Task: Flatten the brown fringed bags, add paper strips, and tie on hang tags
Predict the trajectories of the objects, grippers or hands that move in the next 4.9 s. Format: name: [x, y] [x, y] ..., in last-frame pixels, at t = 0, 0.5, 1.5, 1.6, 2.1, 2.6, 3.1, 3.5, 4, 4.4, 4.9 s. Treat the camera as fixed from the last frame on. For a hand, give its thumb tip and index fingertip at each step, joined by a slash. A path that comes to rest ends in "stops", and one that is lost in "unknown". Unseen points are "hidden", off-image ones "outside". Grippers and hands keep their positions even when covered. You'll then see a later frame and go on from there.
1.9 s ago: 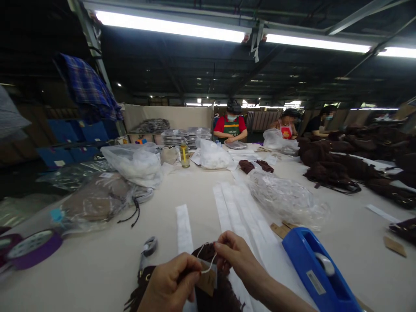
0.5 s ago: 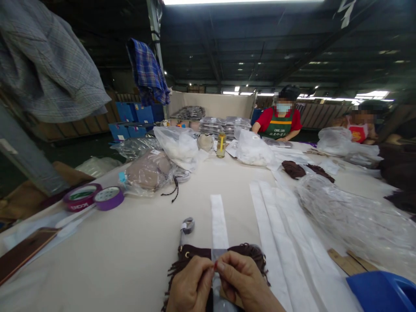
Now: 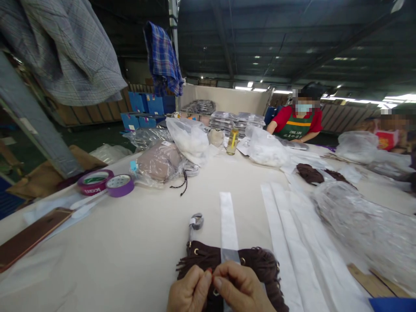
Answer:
brown hang tag with clear sleeve and white string: [228, 303] [253, 287] hidden hidden hidden [212, 260] [213, 261] [213, 262] [216, 263] [214, 262] hidden
right hand: [214, 278]/[215, 288] [205, 267]/[205, 278] [198, 243]/[198, 250] [198, 243]/[197, 250] [197, 238]/[195, 244] [189, 233]/[191, 241] [186, 235]/[193, 244] [187, 236]/[191, 245] [192, 239]/[191, 244] [192, 235]/[189, 245] [192, 235]/[190, 245]

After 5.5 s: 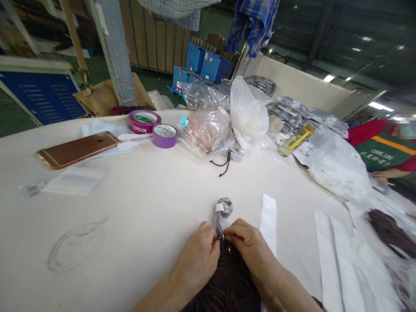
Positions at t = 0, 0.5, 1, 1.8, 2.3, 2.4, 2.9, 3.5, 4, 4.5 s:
left hand: [213, 242]/[217, 247] [213, 240]/[219, 248] [208, 240]/[211, 249] [215, 237]/[214, 248] [202, 235]/[203, 241] [202, 232]/[203, 238] [208, 225]/[206, 231] [213, 239]/[215, 239] [211, 244]/[212, 243] [215, 241]/[215, 243]
right hand: [230, 236]/[221, 243] [229, 236]/[223, 243] [232, 238]/[226, 238] [218, 227]/[224, 243] [227, 226]/[225, 233] [225, 236]/[219, 238] [223, 237]/[218, 241] [224, 239]/[220, 243] [225, 240]/[221, 242] [241, 243]/[237, 239]

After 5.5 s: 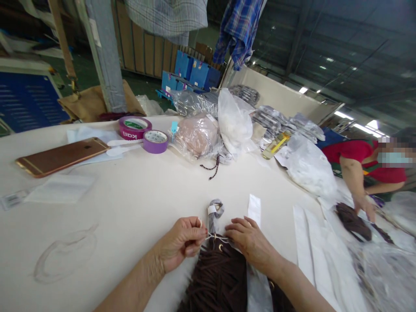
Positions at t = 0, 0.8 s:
brown hang tag with clear sleeve and white string: [258, 284] [228, 260]
right hand: [235, 236]/[224, 236] [233, 276]/[224, 255]

